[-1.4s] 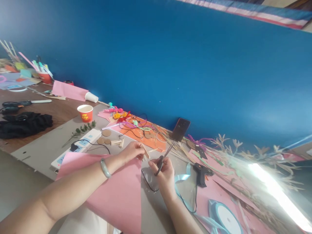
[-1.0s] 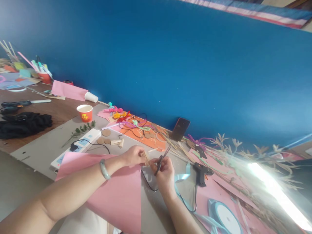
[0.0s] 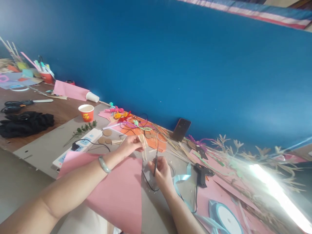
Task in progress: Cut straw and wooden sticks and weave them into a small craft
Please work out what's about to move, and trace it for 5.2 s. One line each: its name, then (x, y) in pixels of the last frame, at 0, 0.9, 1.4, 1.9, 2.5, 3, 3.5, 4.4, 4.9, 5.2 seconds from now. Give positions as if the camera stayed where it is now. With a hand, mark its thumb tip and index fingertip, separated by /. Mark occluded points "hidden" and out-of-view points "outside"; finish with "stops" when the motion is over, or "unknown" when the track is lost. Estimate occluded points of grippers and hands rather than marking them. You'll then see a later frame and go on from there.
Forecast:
black-handled scissors: (156, 159) (149, 162) (150, 161) (150, 162) (150, 162) (150, 163) (159, 159) (149, 162) stops
flat tan straw piece: (143, 141) (144, 141) (144, 141) (146, 145) (145, 148) (145, 148) (147, 155) (143, 140) stops
left hand: (147, 143)/(144, 144) (147, 146)/(146, 145) (147, 146)/(145, 145) (148, 151)/(146, 150) (148, 153)/(146, 152) (147, 154)/(145, 153) (147, 156)/(148, 158) (145, 144)/(143, 144) (146, 147)/(145, 146) (146, 147)/(145, 146)
right hand: (149, 161)/(155, 163) (145, 166)/(152, 169) (146, 165)/(153, 170) (145, 165)/(154, 169) (145, 165)/(153, 170) (144, 164)/(152, 172) (149, 161)/(158, 162) (145, 168)/(153, 169) stops

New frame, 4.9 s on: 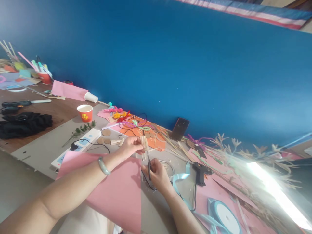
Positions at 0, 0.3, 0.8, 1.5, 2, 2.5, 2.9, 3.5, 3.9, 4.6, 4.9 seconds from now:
left hand: (145, 147)/(144, 146) (145, 146)/(144, 146) (145, 147)/(144, 146) (147, 151)/(145, 151) (147, 151)/(145, 151) (147, 153)/(143, 152) (146, 151)/(143, 150) (144, 146)/(142, 144) (145, 148)/(143, 147) (145, 149)/(143, 147) (147, 152)/(144, 150)

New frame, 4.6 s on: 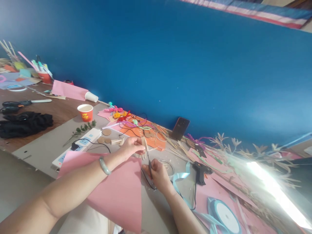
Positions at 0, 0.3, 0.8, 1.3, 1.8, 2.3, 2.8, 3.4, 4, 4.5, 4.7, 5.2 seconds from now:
flat tan straw piece: (144, 142) (145, 146) (146, 147) (145, 148) (143, 146) (144, 141) (144, 143) (144, 143) (145, 146) (145, 146) (145, 146) (146, 148)
left hand: (145, 148)/(143, 146) (147, 151)/(145, 149) (148, 152)/(145, 150) (147, 153)/(145, 151) (146, 148)/(144, 148) (144, 144)/(143, 144) (145, 147)/(143, 146) (146, 148)/(144, 147) (146, 150)/(144, 148) (146, 150)/(144, 149) (146, 150)/(144, 149) (147, 154)/(146, 152)

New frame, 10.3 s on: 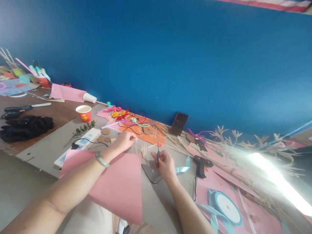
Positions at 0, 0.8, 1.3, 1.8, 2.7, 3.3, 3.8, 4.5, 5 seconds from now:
black-handled scissors: (158, 153) (158, 152) (162, 152) stops
flat tan straw piece: (125, 139) (129, 138) (147, 154) (148, 155) (147, 156) (147, 158) stops
left hand: (136, 138)/(135, 143) (130, 137)/(128, 140) (151, 152)/(147, 156) (152, 155)/(146, 156) (150, 152)/(145, 156) (151, 152)/(147, 156) (150, 149)/(146, 155) (152, 158)/(145, 160) (149, 161)/(144, 162)
right hand: (151, 153)/(160, 160) (151, 152)/(159, 159) (150, 154)/(157, 155) (150, 157)/(157, 155) (151, 156)/(158, 154) stops

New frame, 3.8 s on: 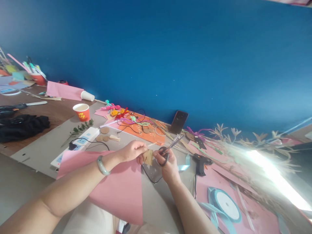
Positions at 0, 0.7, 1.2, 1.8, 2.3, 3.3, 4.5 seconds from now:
black-handled scissors: (167, 150) (163, 150) (165, 150) (163, 150) (160, 152) (161, 151) (164, 150)
left hand: (150, 148)/(146, 154) (152, 157)/(144, 159) (149, 161)/(144, 161) (149, 156)/(140, 156) (149, 150)/(145, 155) (150, 147)/(146, 153) (151, 152)/(145, 155)
right hand: (155, 153)/(161, 152) (151, 155)/(157, 153) (153, 153)/(159, 152) (150, 155)/(157, 153) (148, 157)/(155, 155) (149, 157)/(156, 155) (150, 154)/(158, 154)

